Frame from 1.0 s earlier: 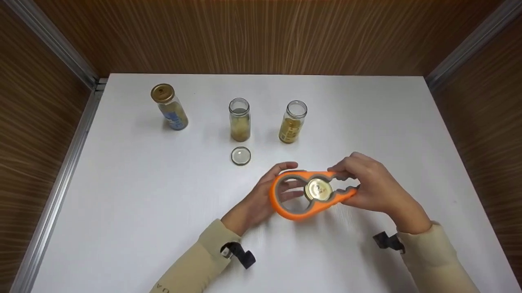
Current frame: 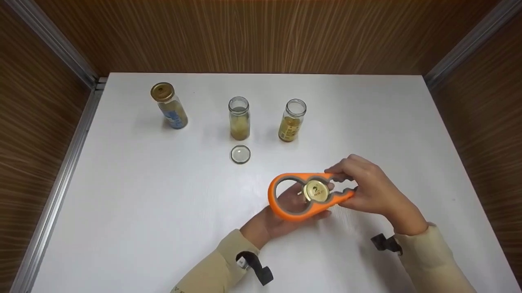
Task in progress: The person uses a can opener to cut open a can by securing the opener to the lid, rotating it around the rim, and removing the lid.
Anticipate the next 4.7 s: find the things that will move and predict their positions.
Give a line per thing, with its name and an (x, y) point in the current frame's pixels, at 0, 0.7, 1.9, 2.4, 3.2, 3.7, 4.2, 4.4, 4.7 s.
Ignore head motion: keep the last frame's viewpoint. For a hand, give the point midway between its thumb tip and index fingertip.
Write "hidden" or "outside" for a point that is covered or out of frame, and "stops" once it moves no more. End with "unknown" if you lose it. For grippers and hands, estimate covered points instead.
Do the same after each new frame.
orange and gray jar opener: (312, 195) (315, 192) (321, 199) stops
gold metal jar lid: (316, 191) (301, 187) (291, 161) (291, 158) stops
left hand: (322, 180) (318, 184) (300, 159) (299, 156) (299, 154) (299, 157) (247, 126) (198, 104) (166, 95)
right hand: (332, 184) (337, 183) (342, 191) stops

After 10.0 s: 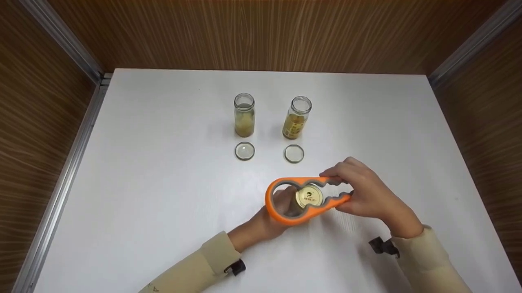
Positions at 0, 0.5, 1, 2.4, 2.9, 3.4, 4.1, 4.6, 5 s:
left hand: (322, 193) (318, 186) (326, 193) (329, 193) (322, 182) (325, 196) (327, 197) (328, 196) (326, 190)
right hand: (332, 187) (331, 186) (333, 185) (336, 179) (334, 175) (329, 172) (326, 170) stops

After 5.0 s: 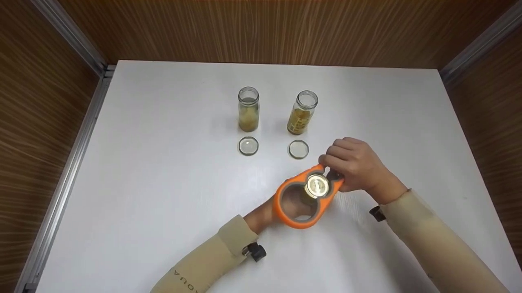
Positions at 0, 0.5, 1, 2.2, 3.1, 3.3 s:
orange and gray jar opener: (310, 194) (317, 192) (328, 189) (351, 190) (364, 193) (365, 193)
glass jar with blue label: (310, 194) (311, 193) (312, 193) (311, 195) (332, 175) (335, 166)
gold metal jar lid: (317, 186) (326, 183) (336, 184) (359, 188) (372, 190) (372, 190)
left hand: (331, 188) (330, 183) (332, 188) (315, 195) (343, 176) (343, 167)
right hand: (330, 164) (339, 164) (358, 168) (377, 175) (389, 176) (390, 177)

